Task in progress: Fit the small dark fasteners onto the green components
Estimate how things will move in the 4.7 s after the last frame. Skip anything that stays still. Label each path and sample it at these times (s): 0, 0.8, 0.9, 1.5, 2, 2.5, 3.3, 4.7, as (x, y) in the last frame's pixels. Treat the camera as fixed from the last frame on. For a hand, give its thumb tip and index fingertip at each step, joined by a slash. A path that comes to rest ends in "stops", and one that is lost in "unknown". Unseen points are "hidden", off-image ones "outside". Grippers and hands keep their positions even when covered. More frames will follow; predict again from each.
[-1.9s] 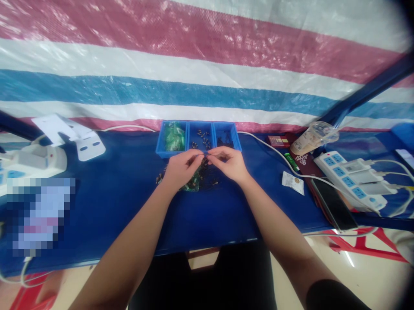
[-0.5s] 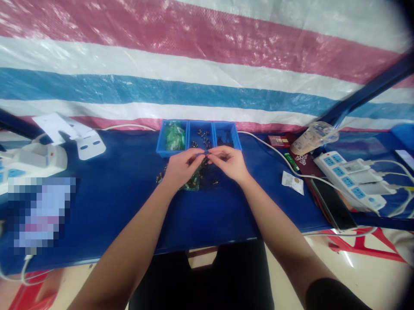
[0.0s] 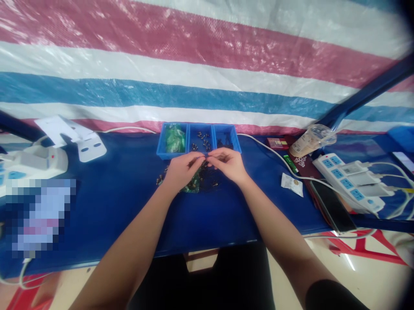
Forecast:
small dark fastener: hidden (213, 161) (213, 161) (209, 156) (208, 156) stops
right hand: (208, 160)/(210, 156) (217, 165)/(210, 162) (217, 165)/(210, 162) (212, 157)/(212, 158) stops

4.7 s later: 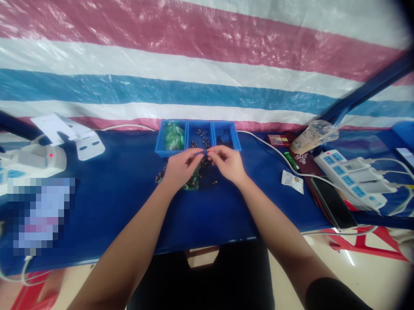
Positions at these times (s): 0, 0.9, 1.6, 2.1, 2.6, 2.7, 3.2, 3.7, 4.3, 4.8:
small dark fastener: (205, 152) (205, 152) (205, 153) (205, 153) (204, 152) (205, 152) (205, 153) (206, 152) (232, 140) hidden
right hand: (209, 154)/(208, 153) (208, 154)/(208, 154) (208, 154)/(208, 153) (207, 156)/(206, 154) (207, 156)/(207, 153) (208, 155)/(207, 153) (207, 156)/(206, 148) (209, 153)/(208, 151) (233, 137)/(232, 138) (214, 165)/(211, 164)

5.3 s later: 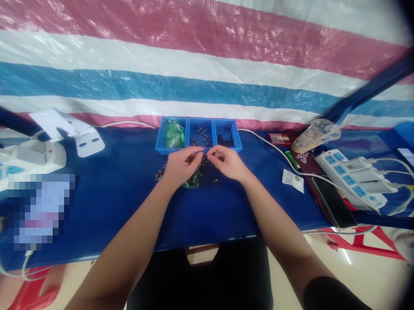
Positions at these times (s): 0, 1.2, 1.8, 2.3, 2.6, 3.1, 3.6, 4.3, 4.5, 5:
small dark fastener: hidden (211, 164) (209, 153) (205, 151) stops
right hand: (210, 159)/(209, 160) (215, 166)/(213, 168) (212, 151)/(213, 151) (209, 154)/(207, 150) stops

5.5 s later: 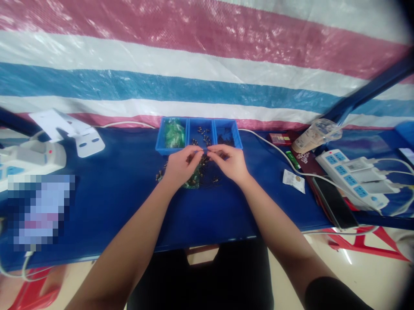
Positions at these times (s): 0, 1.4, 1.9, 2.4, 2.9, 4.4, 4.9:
left hand: (201, 155)/(201, 152) (201, 155)/(202, 150) (202, 155)/(202, 152) (201, 155)/(202, 152) (202, 155)/(202, 152) (198, 153)/(199, 150) (211, 167)/(211, 160)
right hand: (208, 154)/(207, 150) (208, 154)/(207, 150) (208, 155)/(207, 150) (208, 155)/(207, 150) (209, 154)/(208, 151) (228, 168)/(225, 169) (214, 157)/(216, 156)

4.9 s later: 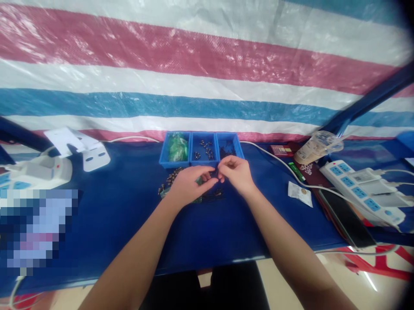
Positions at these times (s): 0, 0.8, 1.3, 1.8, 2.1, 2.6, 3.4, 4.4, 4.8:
small dark fastener: (218, 168) (210, 164) stops
left hand: (214, 180)/(214, 172) (206, 171)/(209, 166) (206, 169)/(207, 167) (205, 168)/(206, 166) stops
right hand: (218, 170)/(220, 169) (211, 169)/(212, 167) (211, 169)/(212, 167) (211, 168)/(212, 163) stops

